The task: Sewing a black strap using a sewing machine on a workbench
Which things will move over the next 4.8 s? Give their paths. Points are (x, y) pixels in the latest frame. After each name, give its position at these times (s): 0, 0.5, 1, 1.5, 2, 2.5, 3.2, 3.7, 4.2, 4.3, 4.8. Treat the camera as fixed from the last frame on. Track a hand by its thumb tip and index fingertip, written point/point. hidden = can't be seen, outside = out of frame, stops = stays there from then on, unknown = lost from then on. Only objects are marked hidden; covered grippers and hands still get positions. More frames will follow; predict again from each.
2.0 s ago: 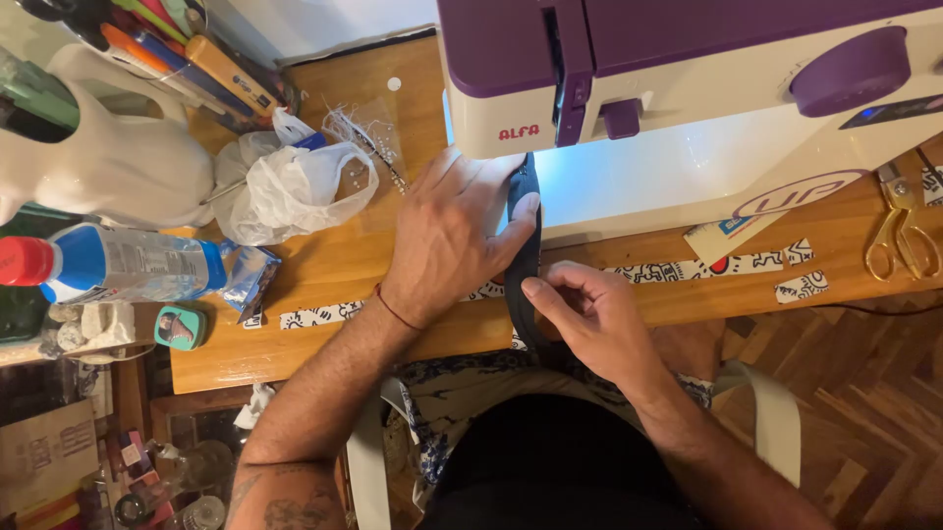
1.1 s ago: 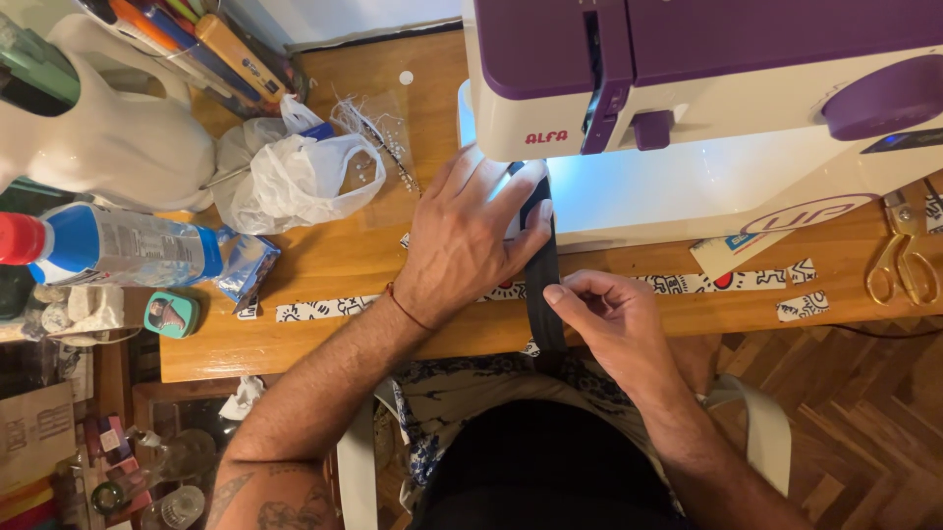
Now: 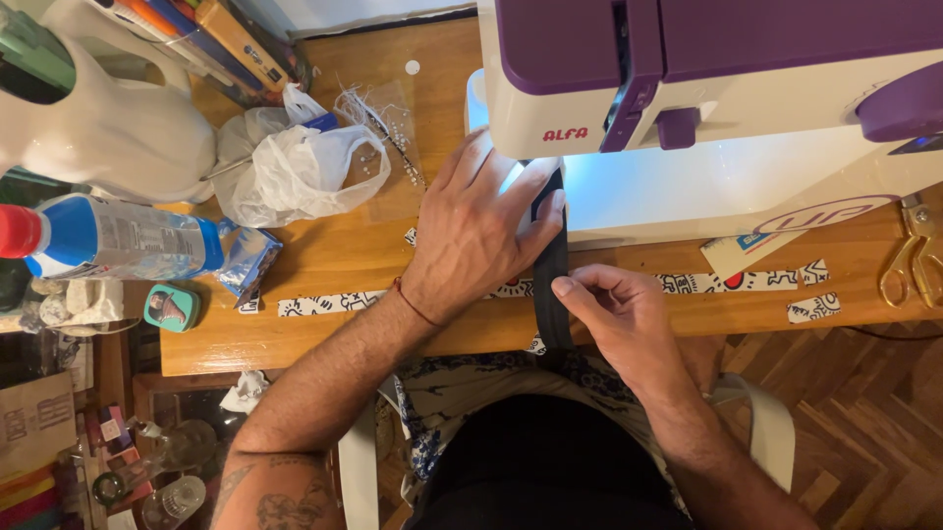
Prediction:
left hand: (559, 189)/(550, 163) (555, 190)/(547, 157) (570, 234)/(567, 192) (569, 245)/(557, 194) (572, 243)/(555, 191) (571, 245)/(557, 195) (574, 243)/(561, 196) (560, 236)/(565, 196) (553, 242)/(556, 218) stops
right hand: (556, 278)/(557, 300) (556, 276)/(559, 300) (559, 275)/(562, 291) (685, 186)/(682, 127) (712, 209)/(665, 131) (710, 208)/(666, 128) (583, 276)/(588, 262) (546, 263)/(550, 267) (551, 264)/(545, 276) (557, 267)/(551, 279) (561, 267)/(553, 285)

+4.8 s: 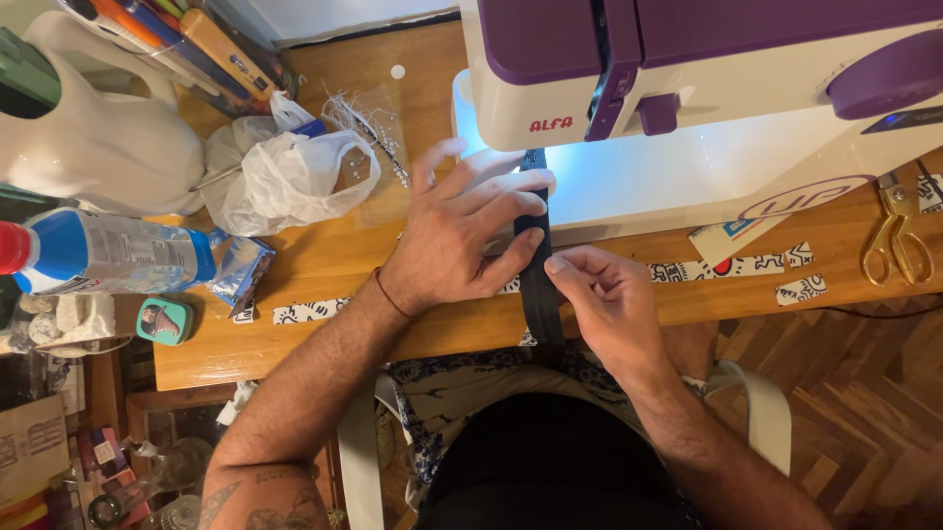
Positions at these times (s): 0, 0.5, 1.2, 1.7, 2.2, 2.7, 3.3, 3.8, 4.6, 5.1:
black zipper strap: (536, 265) (538, 266) (540, 265) (543, 261) (543, 259) (543, 258) (545, 257) (550, 288) (557, 350) (534, 327)
black-and-white patterned fabric strip: (528, 336) (528, 337) (529, 333) (532, 328) (532, 326) (534, 325) (536, 334) (535, 369) (543, 383) (557, 343)
left hand: (540, 235)/(543, 215) (536, 230)/(543, 211) (537, 220)/(540, 201) (542, 210)/(542, 193) (540, 205)/(543, 188) (539, 200)/(543, 183) (514, 215)/(493, 223) (550, 317)/(539, 311) (561, 378)/(570, 387) (551, 394)/(553, 418)
right hand: (552, 261)/(544, 279) (556, 259)/(546, 276) (559, 249)/(548, 267) (559, 242)/(550, 259) (560, 237)/(550, 254) (555, 232)/(548, 253) (538, 253)/(529, 257) (572, 319)/(562, 355) (557, 435)/(554, 423) (543, 420)/(540, 411)

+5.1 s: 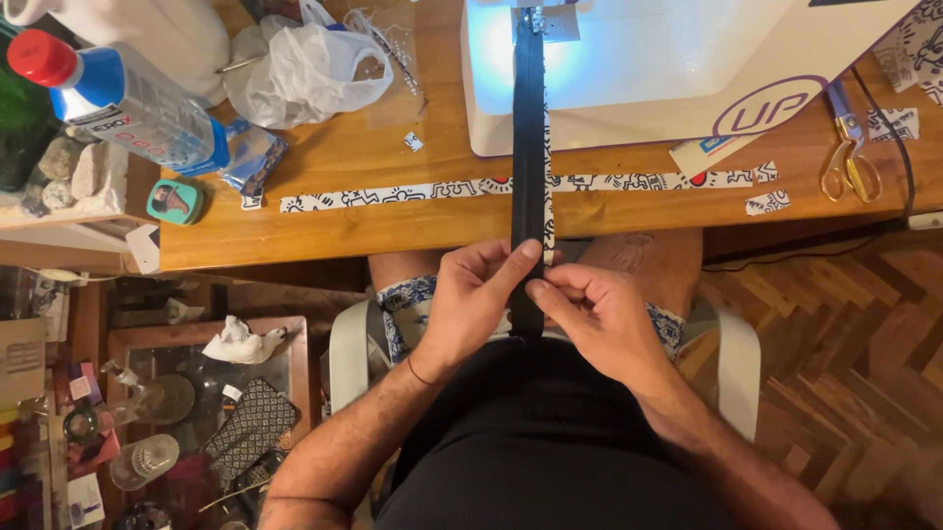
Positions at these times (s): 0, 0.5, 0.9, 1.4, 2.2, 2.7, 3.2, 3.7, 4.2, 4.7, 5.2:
black zipper strap: (528, 191) (534, 189) (534, 193) (540, 177) (549, 151) (545, 155) (545, 154) (547, 149) stops
black-and-white patterned fabric strip: (548, 206) (537, 217) (528, 226) (517, 236) (523, 213) (528, 195) (529, 195) (531, 189) stops
left hand: (541, 240)/(542, 266) (544, 252)/(542, 257) (551, 250)/(549, 254) (511, 166)/(500, 145) (538, 96)/(548, 57) (537, 97)/(550, 57) (536, 96)/(548, 51) (539, 83)/(538, 39) (536, 65)/(543, 35) (535, 63)/(540, 27) (534, 64)/(541, 22)
right hand: (532, 289)/(529, 290) (540, 292)/(535, 297) (526, 133)/(524, 162) (536, 146)/(536, 162) (528, 130)/(528, 156) (532, 136)/(530, 159) (539, 135)/(537, 157) (543, 132)/(538, 149) (542, 128)/(533, 148) (543, 119)/(532, 138) (541, 114)/(534, 140)

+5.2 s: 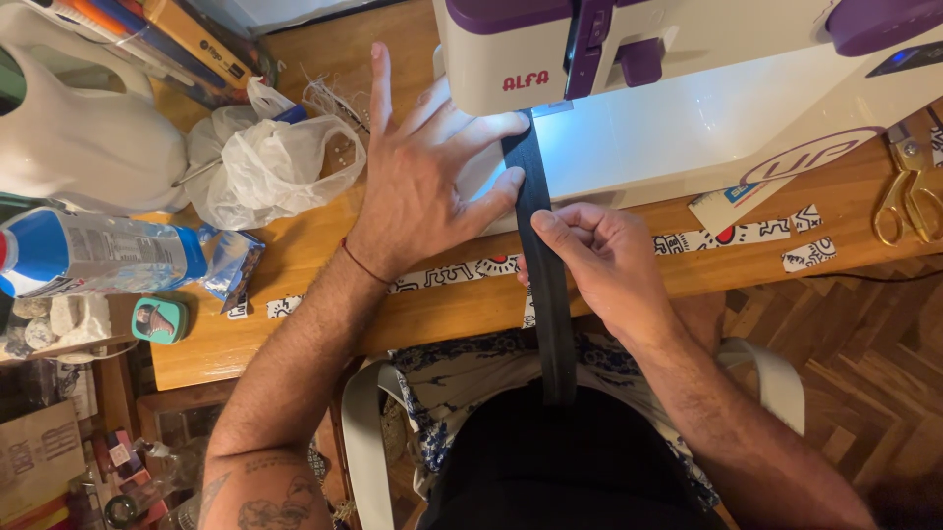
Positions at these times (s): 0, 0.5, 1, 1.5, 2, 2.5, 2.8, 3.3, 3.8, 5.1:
black zipper strap: (544, 259) (542, 256) (531, 269) (534, 267) (516, 260) (544, 257) (543, 253) (547, 259) (544, 250) (527, 253)
black-and-white patterned fabric strip: (529, 308) (528, 307) (533, 276) (537, 247) (541, 219) (559, 220) (559, 211) hidden hidden hidden
left hand: (521, 170)/(524, 123) (520, 169)/(493, 103) (532, 207)/(475, 241) (528, 206)/(477, 255) (501, 202)/(462, 256) (537, 208)/(506, 253) (541, 215)/(509, 251) (542, 217)/(495, 264) (540, 218)/(496, 268) (524, 167)/(471, 74)
right hand: (535, 217)/(530, 240) (536, 210)/(526, 226) (526, 252)/(528, 243) (540, 263)/(537, 260) (547, 261)/(549, 257) (563, 258)/(557, 262) (565, 263)/(554, 271) (566, 247)/(559, 262) (555, 229)/(549, 232) (542, 241)/(537, 259)

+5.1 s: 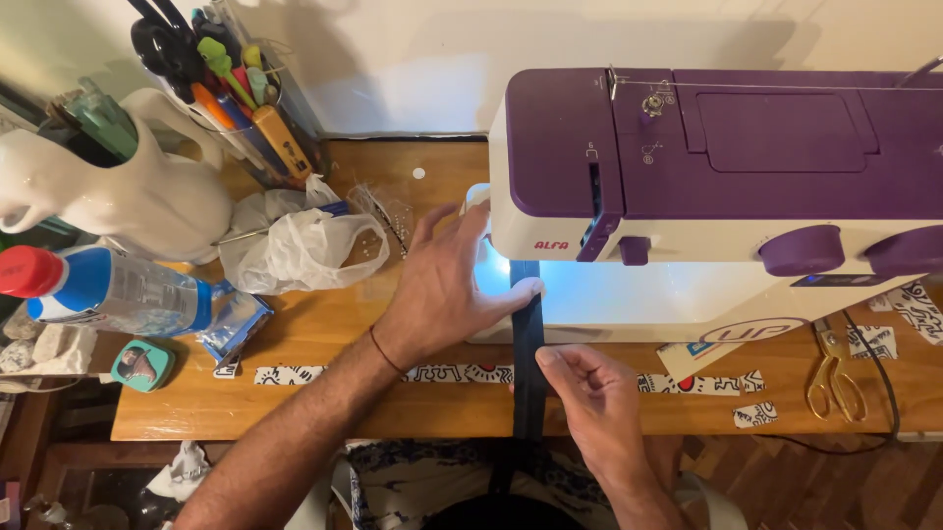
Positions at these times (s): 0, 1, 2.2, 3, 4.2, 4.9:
left hand: (539, 288)/(511, 210) (547, 275)/(504, 213) (537, 258)/(507, 195) (540, 285)/(499, 243) (545, 274)/(511, 199) (545, 271)/(505, 196)
right hand: (542, 353)/(534, 367) (542, 340)/(536, 339) (546, 326)/(553, 303) (548, 310)/(540, 287) (533, 351)/(539, 303) (529, 346)/(539, 297)

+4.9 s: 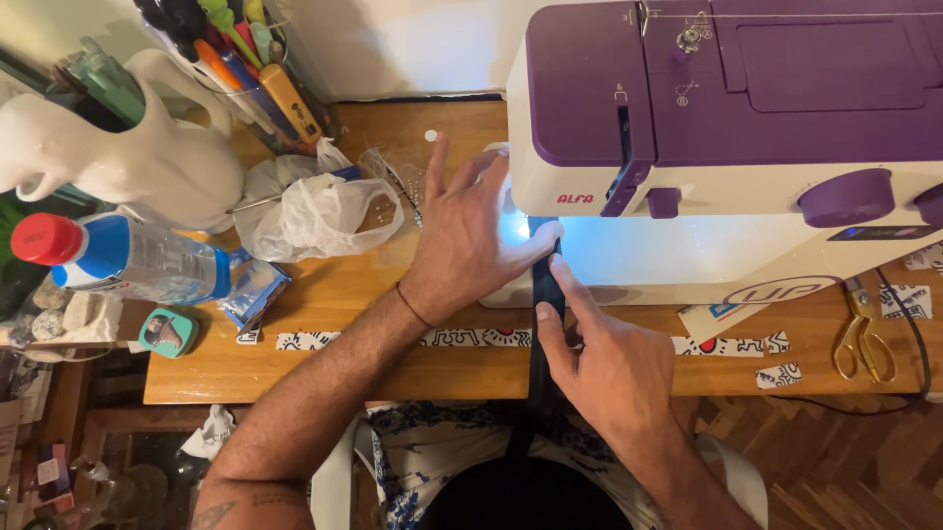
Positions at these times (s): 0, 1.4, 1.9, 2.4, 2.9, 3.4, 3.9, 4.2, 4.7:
left hand: (563, 232)/(521, 155) (560, 222)/(533, 158) (566, 236)/(529, 179) (558, 229)/(535, 169) (564, 225)/(542, 156) (557, 220)/(538, 134) (556, 214)/(541, 138) (554, 210)/(540, 135) (549, 201)/(530, 147)
right hand: (546, 309)/(556, 260) (543, 307)/(560, 243) (550, 301)/(560, 241) (554, 296)/(562, 231) (553, 293)/(565, 230) (555, 296)/(563, 225) (562, 291)/(565, 221) (563, 288)/(567, 220) (567, 284)/(563, 214)

